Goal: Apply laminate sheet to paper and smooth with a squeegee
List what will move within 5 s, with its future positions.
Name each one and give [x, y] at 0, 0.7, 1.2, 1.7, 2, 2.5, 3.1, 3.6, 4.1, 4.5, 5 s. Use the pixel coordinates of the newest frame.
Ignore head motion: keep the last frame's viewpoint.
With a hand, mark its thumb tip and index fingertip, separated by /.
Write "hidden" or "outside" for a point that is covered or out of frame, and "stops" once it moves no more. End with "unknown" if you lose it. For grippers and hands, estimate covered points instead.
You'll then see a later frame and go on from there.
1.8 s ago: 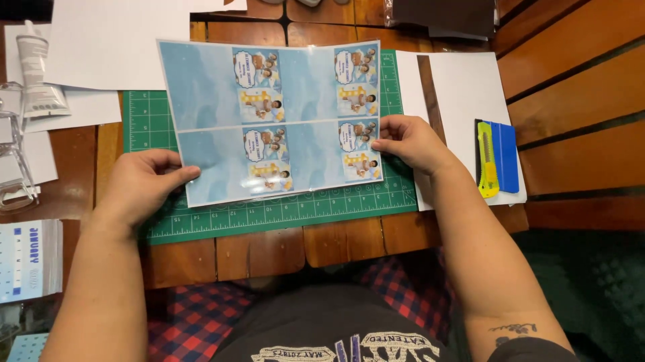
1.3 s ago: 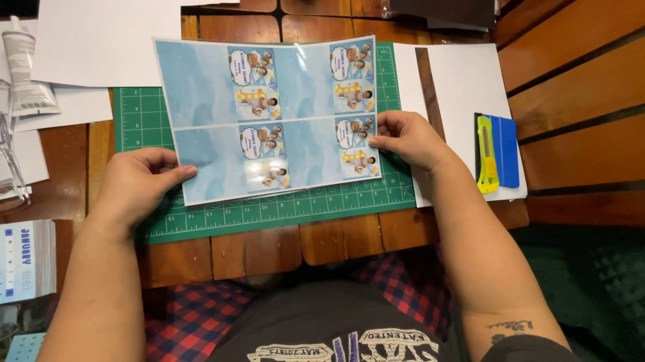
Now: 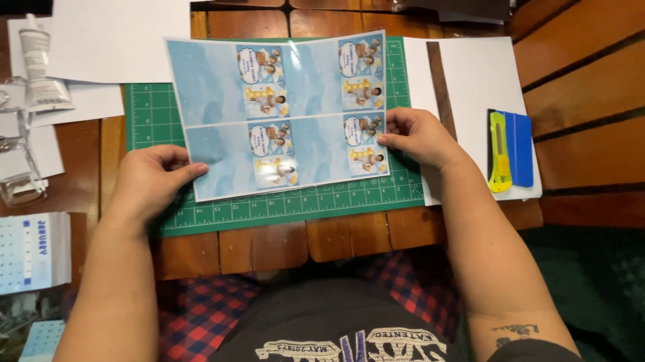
left hand: [205, 168]/[199, 163] [207, 170]/[199, 160] [208, 172]/[200, 162] [208, 173]/[200, 163] [209, 172]/[201, 164] [208, 172]/[200, 164] [205, 175]/[199, 165] [209, 172]/[182, 146] [299, 186]/[289, 144] [288, 187]/[241, 151] [228, 185]/[188, 157]
right hand: [379, 140]/[376, 128] [376, 141]/[373, 123] [376, 143]/[372, 124] [377, 142]/[373, 123] [375, 142]/[372, 123] [375, 144]/[372, 123] [379, 147]/[376, 124] [382, 145]/[393, 90] [296, 183]/[282, 152] [325, 171]/[339, 134] [338, 174]/[348, 140]

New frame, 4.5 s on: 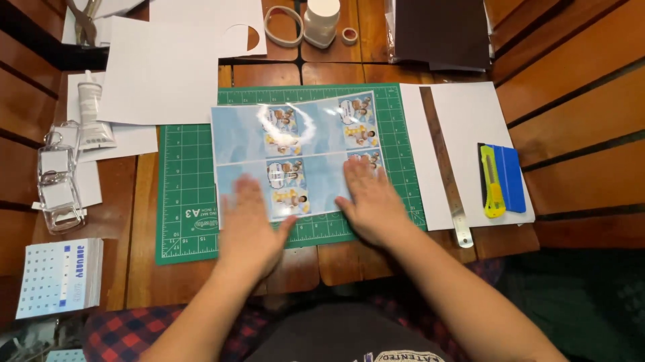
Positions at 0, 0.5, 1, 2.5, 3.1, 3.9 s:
glossy blue printed sheet: [300, 156] [297, 157] [299, 156] [305, 155] [315, 164] [311, 182]
left hand: [300, 215]/[258, 184] [247, 214]/[211, 189] [296, 213]/[292, 196] [286, 106]/[275, 91] [311, 168]/[305, 164] [313, 159]/[281, 127]
right hand: [333, 200]/[345, 167] [345, 203]/[353, 172] [349, 196]/[345, 183] [328, 193]/[316, 184] [321, 189]/[310, 180] [326, 188]/[313, 179]

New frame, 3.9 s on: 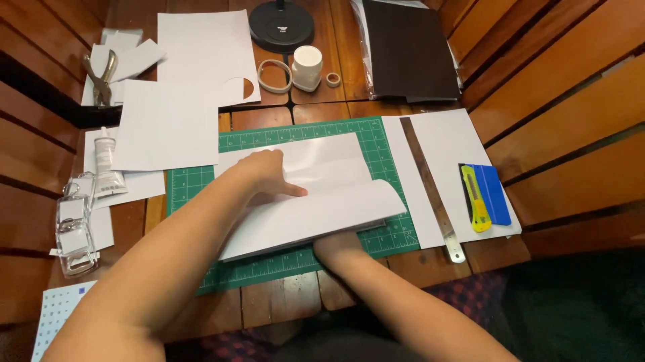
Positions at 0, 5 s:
glossy blue printed sheet: [307, 216] [296, 191]
right hand: [322, 221]/[309, 212] [482, 194]/[499, 195]

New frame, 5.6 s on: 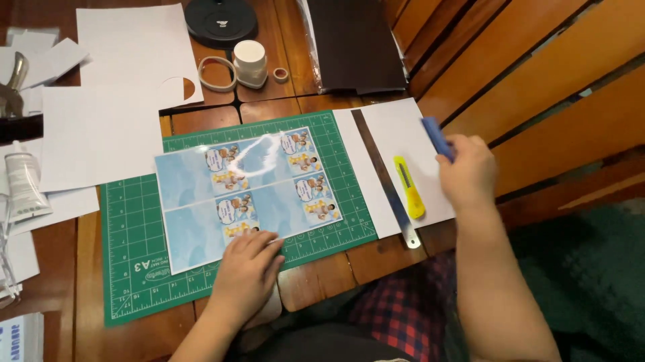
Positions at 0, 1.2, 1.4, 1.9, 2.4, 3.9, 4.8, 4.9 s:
blue squeegee: [439, 141] [283, 143] [286, 165] [265, 173] [254, 150] [224, 230] [203, 226] [199, 209]
left hand: [284, 257]/[281, 241] [301, 260]/[289, 234] [295, 260]/[286, 238] [291, 259]/[283, 237] [283, 265]/[274, 242] [180, 271]/[176, 269] [176, 273]/[174, 277] [177, 273]/[175, 276]
right hand: [438, 159]/[441, 150] [294, 144]/[276, 129] [294, 173]/[273, 149] [268, 173]/[252, 158] [257, 153]/[240, 136] [225, 235]/[201, 215] [200, 231]/[179, 206] [197, 217]/[177, 195]

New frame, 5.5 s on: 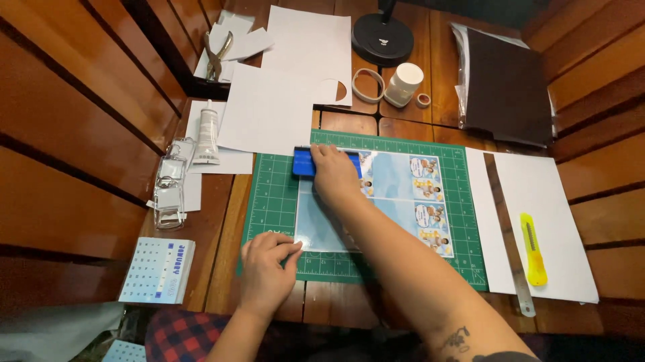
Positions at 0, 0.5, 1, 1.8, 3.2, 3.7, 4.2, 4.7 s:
blue squeegee: [326, 164] [330, 263] [464, 176] [391, 171] [337, 165] [317, 163] [415, 172] [453, 181]
left hand: [301, 251]/[301, 247] [277, 255]/[276, 239] [388, 229]/[391, 218] [393, 242]/[379, 209] [363, 269]/[370, 251] [365, 272]/[368, 263] [365, 264]/[372, 230] [371, 272]/[371, 233]
right hand: [326, 168]/[313, 146] [327, 270]/[312, 240] [453, 174]/[477, 156] [389, 169]/[407, 154] [330, 161]/[350, 152] [312, 163]/[332, 152] [408, 169]/[428, 159] [448, 178]/[470, 172]

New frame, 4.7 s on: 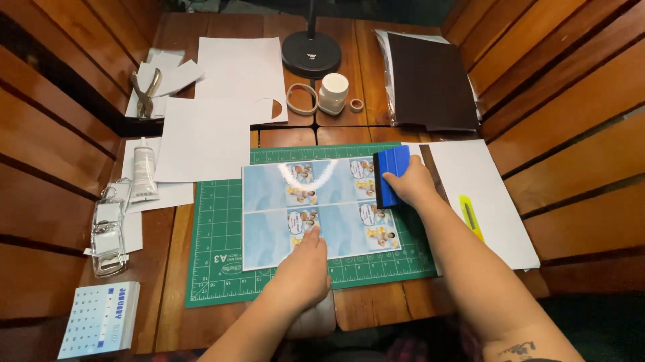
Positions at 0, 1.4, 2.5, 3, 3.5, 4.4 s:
blue squeegee: [393, 176] [262, 211] [405, 215] [411, 224] [365, 225] [257, 232]
left hand: [326, 278]/[321, 239] [247, 264]/[242, 250] [258, 250]/[247, 221] [327, 200]/[342, 185] [303, 189]/[303, 168] [259, 181]/[275, 176]
right hand: [386, 174]/[407, 165] [253, 209]/[274, 198] [396, 211]/[420, 206] [406, 223]/[423, 210] [357, 225]/[377, 212] [249, 232]/[270, 219]

